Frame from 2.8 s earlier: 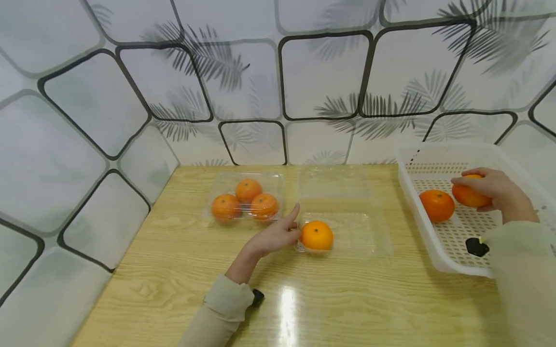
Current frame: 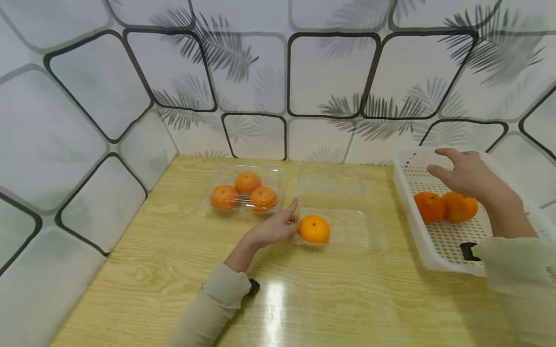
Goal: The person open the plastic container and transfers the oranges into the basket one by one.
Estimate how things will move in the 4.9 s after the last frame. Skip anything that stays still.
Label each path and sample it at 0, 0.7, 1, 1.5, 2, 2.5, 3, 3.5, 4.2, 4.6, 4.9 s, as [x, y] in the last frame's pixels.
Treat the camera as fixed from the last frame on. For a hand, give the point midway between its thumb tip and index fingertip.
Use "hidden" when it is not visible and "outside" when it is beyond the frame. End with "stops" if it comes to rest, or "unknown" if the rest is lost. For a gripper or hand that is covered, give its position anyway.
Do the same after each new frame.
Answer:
orange: [314, 229] [314, 229] [314, 229] [314, 229] [314, 229] [314, 229] [312, 229] [316, 228] [321, 224] [325, 220] [335, 207]
right hand: [433, 157] [377, 175] [353, 196] [332, 214] [327, 214] [315, 219] [308, 226] [310, 225] [315, 222] [323, 215] [333, 205]

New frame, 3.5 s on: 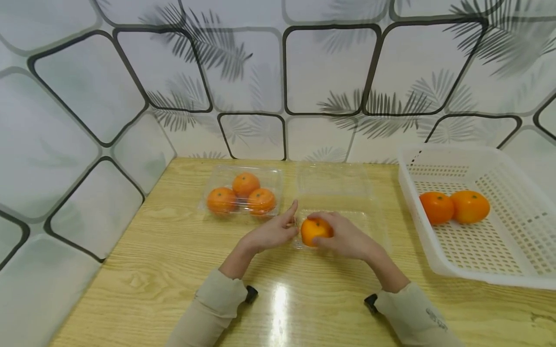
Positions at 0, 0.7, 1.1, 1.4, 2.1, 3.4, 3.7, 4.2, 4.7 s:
orange: [316, 231] [322, 227] [326, 222] [336, 209] [358, 196] [427, 180] [447, 178] [442, 171] [425, 176]
right hand: [310, 229] [315, 225] [324, 218] [333, 207] [356, 194] [417, 180] [435, 176] [440, 164] [422, 170]

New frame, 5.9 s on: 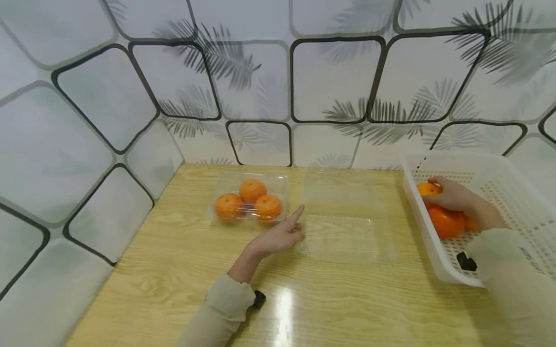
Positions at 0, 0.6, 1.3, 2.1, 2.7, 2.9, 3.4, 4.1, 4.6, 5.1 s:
left hand: [304, 217] [304, 217] [297, 211] [253, 190] [214, 190] [210, 191] [218, 199] [222, 206] [222, 211] [224, 213]
right hand: [423, 190] [426, 190] [433, 166] [388, 166] [310, 201] [296, 203] [276, 211] [273, 216] stops

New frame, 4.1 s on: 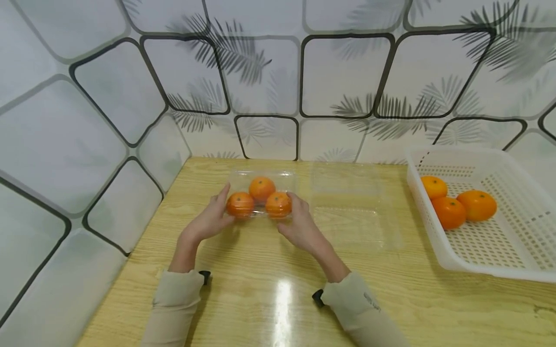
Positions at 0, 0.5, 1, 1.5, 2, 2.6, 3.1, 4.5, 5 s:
clear plastic clamshell container: [261, 197] [262, 200] [263, 202] [263, 203] [264, 202] [264, 202] [265, 206] [267, 209] [267, 210]
left hand: [232, 199] [233, 204] [235, 206] [235, 206] [234, 205] [235, 207] [237, 210] stops
right hand: [283, 209] [285, 209] [286, 212] [289, 209] [286, 211] [284, 212] [286, 218] stops

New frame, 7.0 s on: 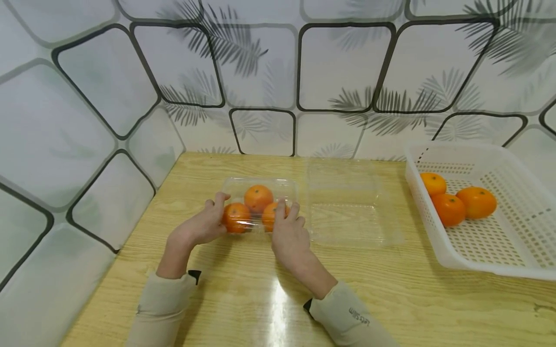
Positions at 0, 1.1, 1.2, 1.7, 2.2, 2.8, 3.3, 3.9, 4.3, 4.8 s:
clear plastic clamshell container: [257, 206] [257, 208] [257, 208] [256, 211] [257, 213] [257, 217] stops
left hand: [227, 211] [225, 208] [221, 210] [217, 204] [219, 205] [223, 212] stops
right hand: [282, 213] [285, 214] [285, 214] [285, 217] [284, 219] [286, 201] [292, 166] [296, 167] [290, 178] [287, 184]

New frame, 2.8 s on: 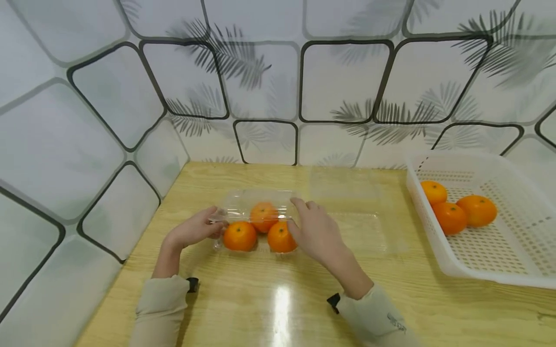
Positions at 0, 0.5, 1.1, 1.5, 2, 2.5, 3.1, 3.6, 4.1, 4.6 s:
right hand: [290, 209] [296, 175] [299, 176] [293, 186] [291, 192] [291, 194] [291, 194] [284, 193] [252, 217] [231, 236]

